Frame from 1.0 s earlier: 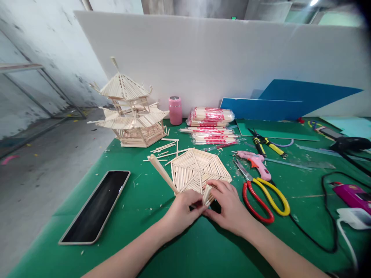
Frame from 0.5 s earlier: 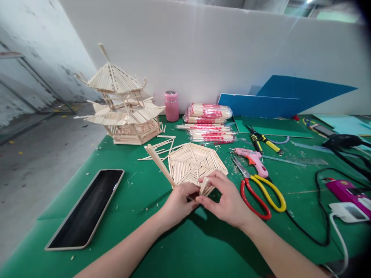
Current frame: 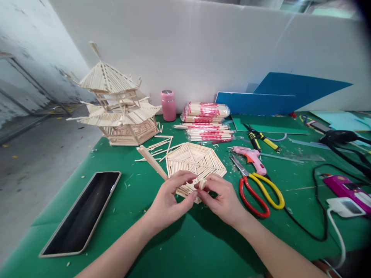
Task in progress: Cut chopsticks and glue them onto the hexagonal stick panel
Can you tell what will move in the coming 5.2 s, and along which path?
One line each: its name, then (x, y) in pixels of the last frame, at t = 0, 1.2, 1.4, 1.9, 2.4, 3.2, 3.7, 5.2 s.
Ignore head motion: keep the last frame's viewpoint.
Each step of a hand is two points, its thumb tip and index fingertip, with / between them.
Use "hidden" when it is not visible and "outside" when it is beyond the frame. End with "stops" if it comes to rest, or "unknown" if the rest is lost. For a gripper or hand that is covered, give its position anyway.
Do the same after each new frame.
left hand: (195, 192)/(199, 179) (206, 184)/(208, 189) (205, 183)/(206, 189) (209, 189)/(206, 192) (206, 192)/(206, 188) (207, 196)/(205, 186) (204, 202)/(204, 195) (198, 199)/(209, 186)
right hand: (199, 193)/(199, 197) (200, 194)/(200, 199) (199, 193)/(200, 200) (200, 195)/(199, 194) (248, 182)/(248, 176) (253, 162)/(260, 155) (203, 169)/(207, 174) (207, 192)/(202, 189)

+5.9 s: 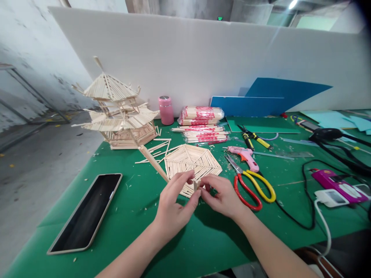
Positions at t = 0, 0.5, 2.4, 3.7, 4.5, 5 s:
pink hot glue gun: (245, 154) (245, 154) (237, 189) (230, 191) (236, 191) (240, 190)
bundle of chopsticks forming a post: (197, 186) (196, 182) (195, 193) (194, 193) (191, 197) (191, 197)
left hand: (196, 192)/(198, 174) (202, 185)/(202, 179) (188, 181)/(193, 179) (187, 180)/(191, 178) (189, 183)/(194, 179) (191, 187)/(193, 182)
right hand: (202, 190)/(199, 189) (202, 185)/(199, 185) (245, 205)/(240, 199) (237, 205)/(229, 186) (242, 209)/(232, 192) unknown

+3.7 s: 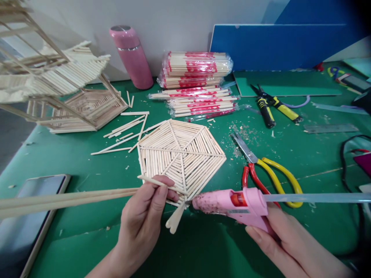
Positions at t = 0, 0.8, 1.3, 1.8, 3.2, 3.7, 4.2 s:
pink hot glue gun: (241, 206) (250, 206) (260, 210) (274, 216) (280, 219) (275, 216) (254, 210)
bundle of chopsticks forming a post: (176, 216) (171, 225) (172, 222) (174, 220) (174, 222) (172, 221) (170, 222)
short cut chopstick piece: (162, 185) (168, 187) (165, 191) (150, 212) (160, 226) stops
left hand: (165, 190)/(173, 186) (170, 194)/(179, 188) (174, 200)/(177, 192) (171, 221)/(180, 206) (183, 232)/(183, 217) (180, 225)/(181, 221) (183, 220)/(185, 214)
right hand: (250, 231)/(237, 194) (260, 238)/(243, 203) unknown

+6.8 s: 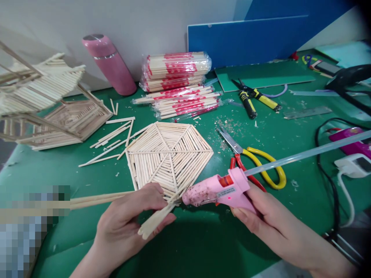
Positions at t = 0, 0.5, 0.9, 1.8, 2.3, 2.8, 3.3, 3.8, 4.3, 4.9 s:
pink hot glue gun: (221, 190) (219, 192) (219, 194) (238, 200) (246, 185) (254, 132) (256, 137) stops
bundle of chopsticks forming a post: (156, 220) (157, 219) (158, 219) (153, 222) (160, 215) (165, 209) (171, 202) (169, 205) (170, 206) (173, 202)
short cut chopstick piece: hidden hidden hidden hidden (145, 224) (150, 218) (155, 213) (189, 169) (186, 192) (183, 192)
left hand: (171, 215)/(170, 207) (172, 216)/(172, 208) (171, 215)/(171, 208) (172, 217)/(172, 214) (170, 216)/(167, 214) (169, 214)/(168, 206) (169, 211)/(173, 205) (170, 214)/(174, 206) (171, 210)/(180, 210) (170, 208)/(179, 214)
right hand: (238, 213)/(225, 182) (235, 214)/(224, 197) (236, 217)/(225, 204) (253, 231)/(238, 210) (271, 208)/(250, 205) (260, 142)/(257, 142) (183, 196)/(178, 194) (187, 186)/(185, 187) (184, 205)/(172, 204) (180, 204)/(167, 206)

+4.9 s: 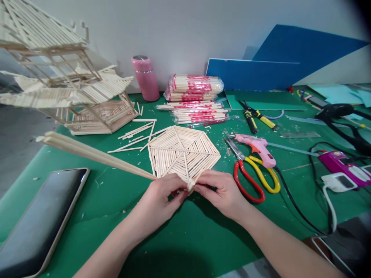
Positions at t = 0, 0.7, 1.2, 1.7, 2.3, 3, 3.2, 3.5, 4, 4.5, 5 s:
bundle of chopsticks forming a post: (190, 185) (190, 186) (192, 182) (191, 183) (190, 183) (192, 177) (191, 176) (185, 177) (187, 179) (191, 181) (190, 176)
left hand: (187, 190)/(194, 196) (183, 190)/(187, 199) (180, 193)/(184, 201) (181, 193)/(185, 198) (184, 194)/(191, 192) (194, 185)/(195, 194) (192, 184)/(193, 194) (191, 183)/(192, 191) (193, 184)/(193, 192) (193, 188)/(197, 192) (190, 185)/(187, 198)
right hand: (196, 187)/(186, 187) (196, 190)/(184, 193) (199, 191)/(187, 167) (196, 189)/(186, 175) (196, 185)/(188, 170) (197, 184)/(188, 165) (195, 182)/(185, 166) (190, 179)/(177, 171) (192, 183)/(180, 171) (195, 190)/(186, 166) (188, 182)/(183, 180)

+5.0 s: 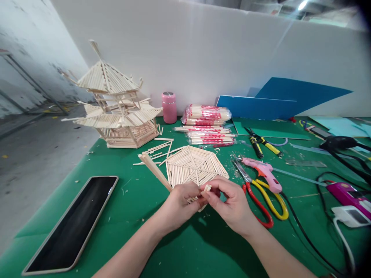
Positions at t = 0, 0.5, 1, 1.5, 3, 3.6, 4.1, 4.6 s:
bundle of chopsticks forming a post: (206, 190) (207, 190) (207, 190) (206, 190) (202, 205) (199, 202) stops
short cut chopstick piece: hidden hidden hidden hidden (204, 203) (205, 196) stops
left hand: (206, 198)/(203, 210) (207, 198)/(205, 210) (207, 199)/(206, 210) (207, 197)/(203, 209) (192, 213)/(196, 201) (194, 219)/(201, 212) stops
right hand: (206, 194)/(202, 192) (206, 194)/(202, 191) (207, 195)/(202, 187) (206, 195)/(199, 194) (206, 215)/(203, 203) (203, 204)/(197, 203) stops

